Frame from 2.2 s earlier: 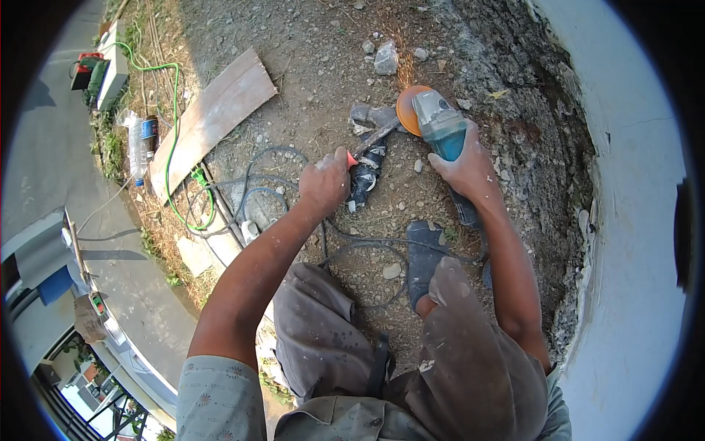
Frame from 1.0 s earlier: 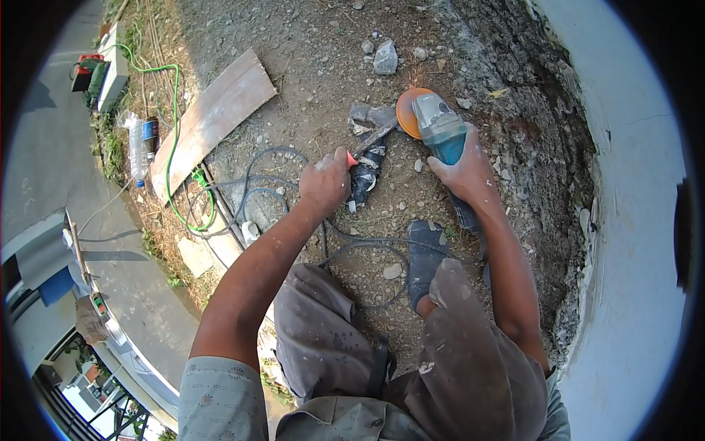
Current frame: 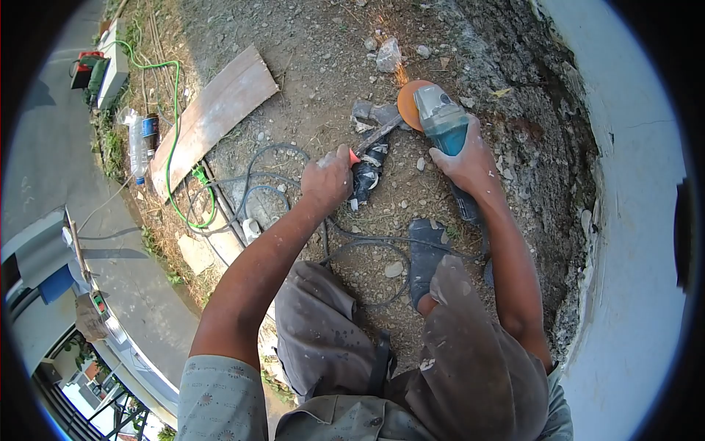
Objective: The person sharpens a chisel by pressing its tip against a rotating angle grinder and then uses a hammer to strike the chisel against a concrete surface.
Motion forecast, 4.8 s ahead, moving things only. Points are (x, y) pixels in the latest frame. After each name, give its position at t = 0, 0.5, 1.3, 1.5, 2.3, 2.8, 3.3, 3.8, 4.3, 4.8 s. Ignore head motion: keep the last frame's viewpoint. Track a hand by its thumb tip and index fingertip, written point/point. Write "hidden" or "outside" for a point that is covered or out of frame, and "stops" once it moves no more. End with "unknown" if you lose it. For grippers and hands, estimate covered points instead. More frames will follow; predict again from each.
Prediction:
teal angle grinder with orange disc: (447, 136) (451, 130) (448, 140) (449, 140) (441, 153) (462, 130) (448, 149) (440, 153) (447, 147) (461, 131)
right hand: (436, 151)/(468, 117) (437, 147)/(470, 115) (438, 156)/(470, 122) (438, 156)/(470, 122) (430, 167)/(459, 131) (445, 146)/(478, 116) (436, 166)/(468, 127) (428, 168)/(458, 131) (435, 164)/(464, 128) (444, 146)/(478, 116)

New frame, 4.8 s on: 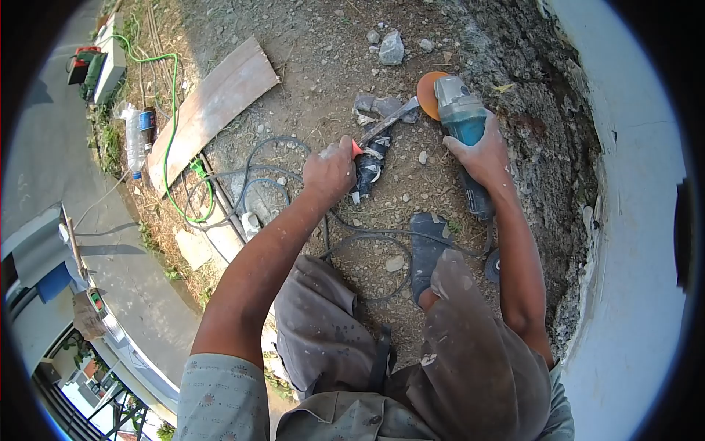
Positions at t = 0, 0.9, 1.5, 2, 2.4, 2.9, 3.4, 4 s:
teal angle grinder with orange disc: (465, 125) (454, 130) (453, 128) (453, 128) (453, 127) (455, 118) (452, 123) (447, 143)

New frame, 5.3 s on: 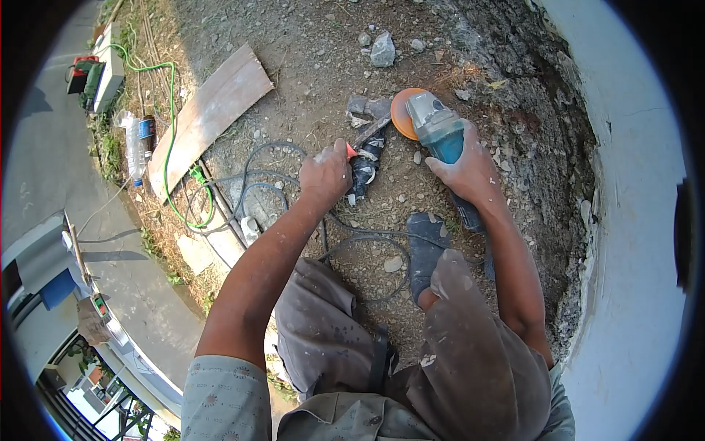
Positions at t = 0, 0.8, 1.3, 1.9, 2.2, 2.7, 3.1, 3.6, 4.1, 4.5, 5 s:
teal angle grinder with orange disc: (444, 142) (451, 124) (488, 153) (480, 152) (482, 153) (464, 150) (446, 154) (436, 154) stops
steel chisel with red handle: (355, 147) (355, 145) (351, 141) (405, 137) (405, 137) (358, 145) stops
left hand: (341, 161)/(339, 156) (342, 163)/(338, 156) (340, 164)/(338, 150) outside/(598, 428) (378, 360)/(495, 406) (355, 160)/(342, 152) stops
right hand: (431, 160)/(461, 123) (438, 144)/(469, 112) (471, 164)/(498, 142) (462, 164)/(494, 140) (464, 167)/(498, 138) (450, 167)/(485, 129) (434, 170)/(465, 128) (428, 170)/(456, 128) stops

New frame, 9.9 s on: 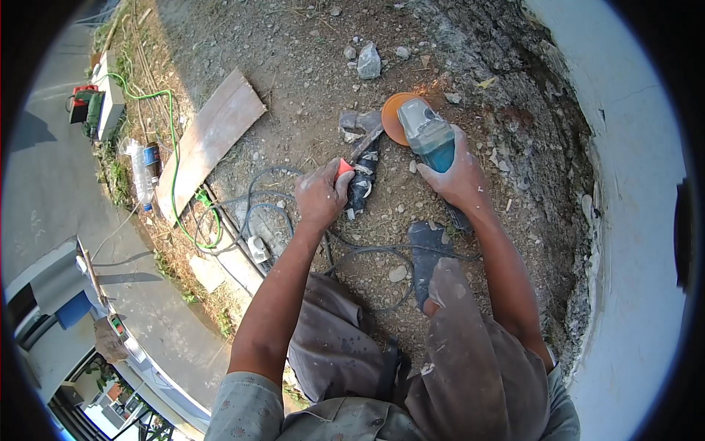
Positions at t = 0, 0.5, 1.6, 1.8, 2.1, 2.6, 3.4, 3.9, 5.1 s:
teal angle grinder with orange disc: (435, 150) (436, 149) (436, 155) (431, 154) (428, 155) (430, 152) (440, 134) (455, 147) (430, 149)
right hand: (422, 165)/(453, 124) (424, 164)/(455, 123) (424, 169)/(455, 129) (422, 168)/(450, 128) (420, 170)/(447, 128) (420, 169)/(447, 128) (427, 151)/(456, 113) (441, 165)/(476, 127) (421, 167)/(450, 125)

